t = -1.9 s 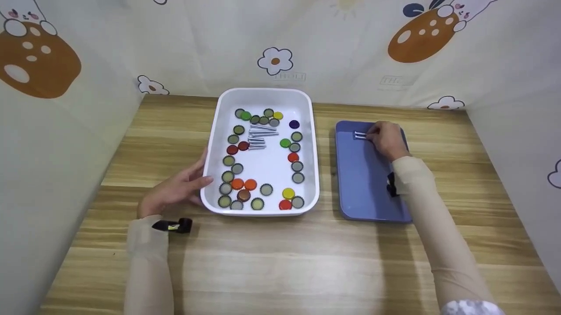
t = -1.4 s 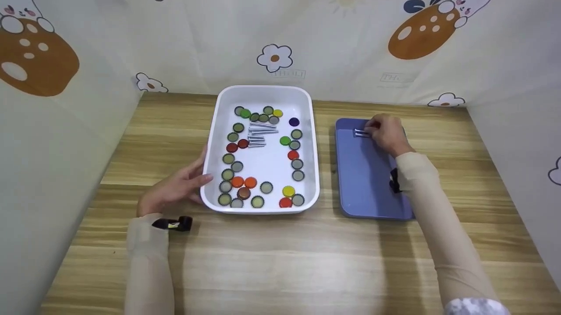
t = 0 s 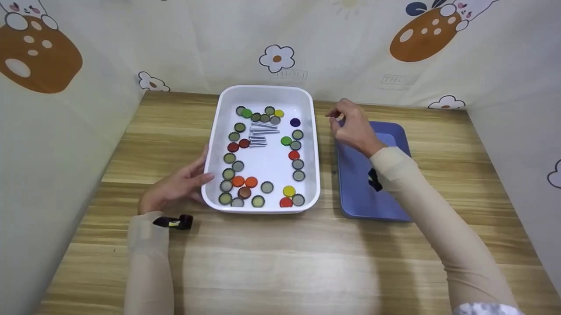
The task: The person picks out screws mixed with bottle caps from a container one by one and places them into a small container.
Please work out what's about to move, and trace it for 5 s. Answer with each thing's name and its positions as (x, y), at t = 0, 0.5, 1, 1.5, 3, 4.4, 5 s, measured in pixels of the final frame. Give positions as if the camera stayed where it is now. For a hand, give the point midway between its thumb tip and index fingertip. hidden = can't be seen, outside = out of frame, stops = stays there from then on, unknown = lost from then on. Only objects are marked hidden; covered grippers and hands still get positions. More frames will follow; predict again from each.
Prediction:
right hand: (325, 121) (309, 120) (292, 120) (281, 123) (259, 127) (260, 145) (262, 149)

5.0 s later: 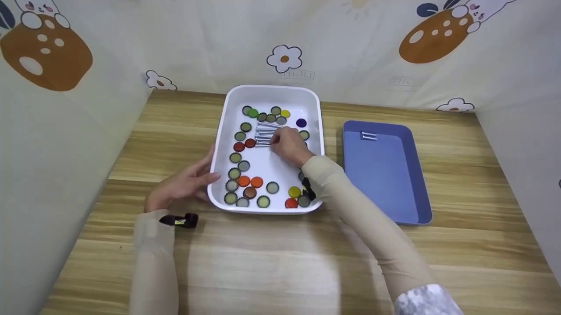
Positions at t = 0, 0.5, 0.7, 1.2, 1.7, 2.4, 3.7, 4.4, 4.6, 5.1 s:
short silver screw: (263, 146) (263, 146) (263, 146) (262, 147) (261, 148) (263, 150) (266, 138) (279, 129) (286, 128) (298, 127)
right hand: (268, 149) (269, 150) (269, 150) (267, 151) (265, 152) (271, 152) (275, 140) (284, 130) (292, 131) (303, 128)

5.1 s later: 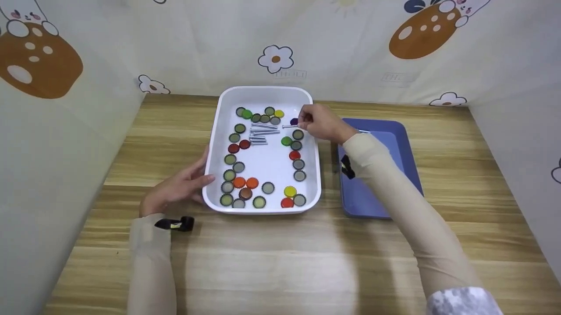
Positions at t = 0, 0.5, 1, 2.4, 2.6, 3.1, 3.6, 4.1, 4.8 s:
short silver screw: (291, 127) (303, 124) (321, 128) (351, 137) (354, 138) (360, 141) stops
right hand: (296, 128) (310, 128) (327, 131) (357, 140) (360, 142) (366, 143) stops

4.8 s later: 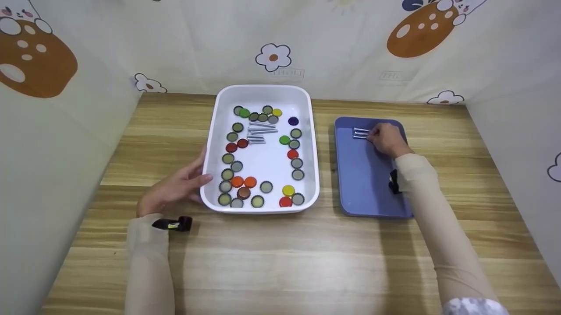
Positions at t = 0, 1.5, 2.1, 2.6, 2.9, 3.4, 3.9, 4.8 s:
right hand: (366, 139) (363, 132) (347, 135) (326, 135) (320, 133) (305, 128) (294, 127) (283, 120)

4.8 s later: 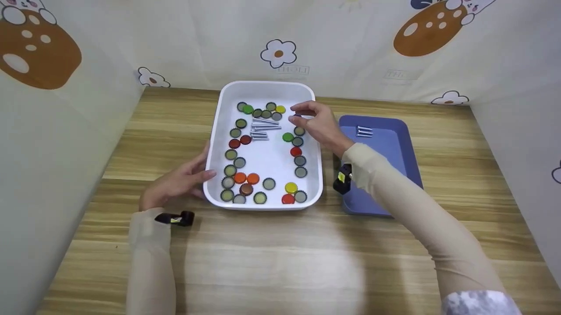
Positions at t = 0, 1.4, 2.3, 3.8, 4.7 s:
right hand: (287, 117) (264, 115) (260, 133) (261, 141) (262, 145)

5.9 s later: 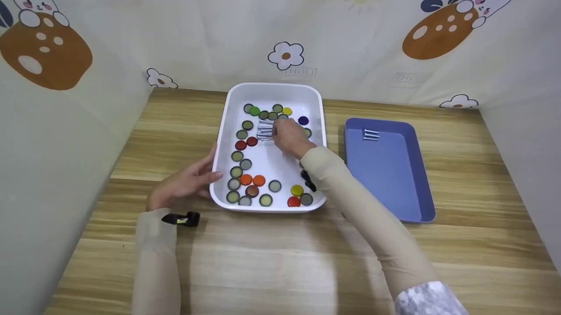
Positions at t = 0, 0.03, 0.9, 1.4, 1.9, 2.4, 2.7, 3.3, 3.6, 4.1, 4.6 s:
short silver screw: (266, 137) (267, 137) (277, 127) (294, 124) (314, 119) (337, 120) (345, 123) (360, 130) (368, 135) (373, 141) (371, 142)
right hand: (272, 139) (272, 139) (281, 128) (298, 126) (317, 122) (340, 123) (348, 126) (362, 133) (370, 136) (375, 143) (373, 144)

